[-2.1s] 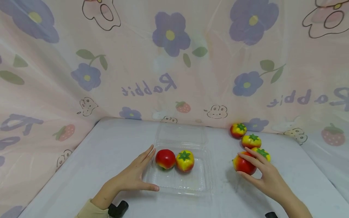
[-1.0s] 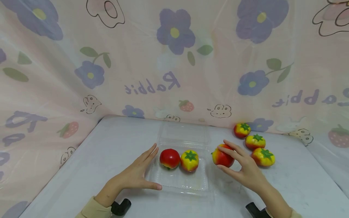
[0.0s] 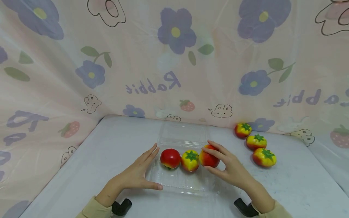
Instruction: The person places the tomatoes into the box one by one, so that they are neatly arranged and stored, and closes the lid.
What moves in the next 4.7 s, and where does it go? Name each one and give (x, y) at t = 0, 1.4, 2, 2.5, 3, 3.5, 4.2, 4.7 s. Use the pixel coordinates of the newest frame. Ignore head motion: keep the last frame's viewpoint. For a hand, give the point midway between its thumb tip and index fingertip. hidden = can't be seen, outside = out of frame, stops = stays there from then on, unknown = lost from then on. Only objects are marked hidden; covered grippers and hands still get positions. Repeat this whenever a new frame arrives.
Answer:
right hand: (206, 160) (203, 159) (210, 159) (220, 158) (231, 157) (239, 157) (252, 157) (258, 157)

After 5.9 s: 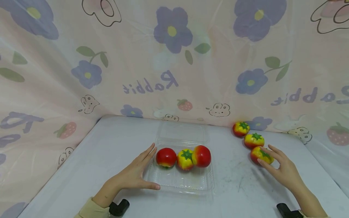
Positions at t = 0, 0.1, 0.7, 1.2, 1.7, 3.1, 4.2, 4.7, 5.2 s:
red and yellow tomato: (262, 156) (262, 156) (262, 156) (260, 155) (260, 155) (253, 151) (243, 149) (238, 149) (233, 149)
right hand: (262, 156) (263, 156) (261, 156) (260, 156) (259, 157) (253, 154) (243, 154) (238, 155) (234, 155)

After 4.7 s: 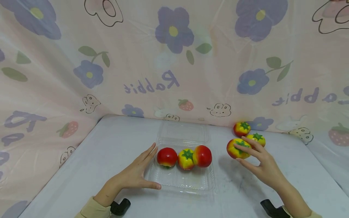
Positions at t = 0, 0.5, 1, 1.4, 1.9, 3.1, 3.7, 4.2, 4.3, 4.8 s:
red and yellow tomato: (239, 148) (234, 149) (227, 148) (220, 148) (209, 150) (187, 158) (179, 164) (172, 169) (171, 170) (166, 173)
right hand: (239, 155) (234, 155) (228, 155) (221, 155) (209, 157) (186, 168) (177, 174) (170, 178) (169, 179) (165, 179)

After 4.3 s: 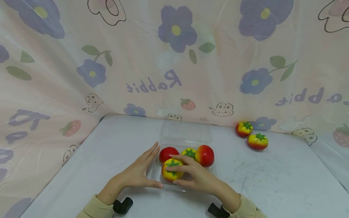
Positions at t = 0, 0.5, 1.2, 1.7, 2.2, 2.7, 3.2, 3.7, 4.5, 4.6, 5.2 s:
red and yellow tomato: (173, 170) (168, 172) stops
right hand: (171, 178) (167, 179) (166, 178) (170, 178) (177, 175) (184, 172) (193, 166) (199, 163) (213, 160) (215, 159) (223, 155)

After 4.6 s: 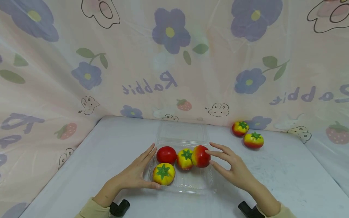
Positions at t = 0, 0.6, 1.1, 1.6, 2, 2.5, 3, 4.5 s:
right hand: (210, 159) (219, 155) (225, 152) (231, 150) (235, 148) (240, 147) (247, 147) (259, 142)

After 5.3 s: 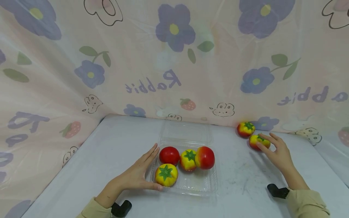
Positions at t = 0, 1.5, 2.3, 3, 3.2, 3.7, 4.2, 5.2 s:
red and yellow tomato: (260, 142) (259, 142) (258, 143) (256, 143) (255, 143) (251, 142) (246, 141) (235, 142)
right hand: (262, 139) (257, 142) (257, 143) (255, 145) (254, 145) (249, 145) (246, 145) (234, 148)

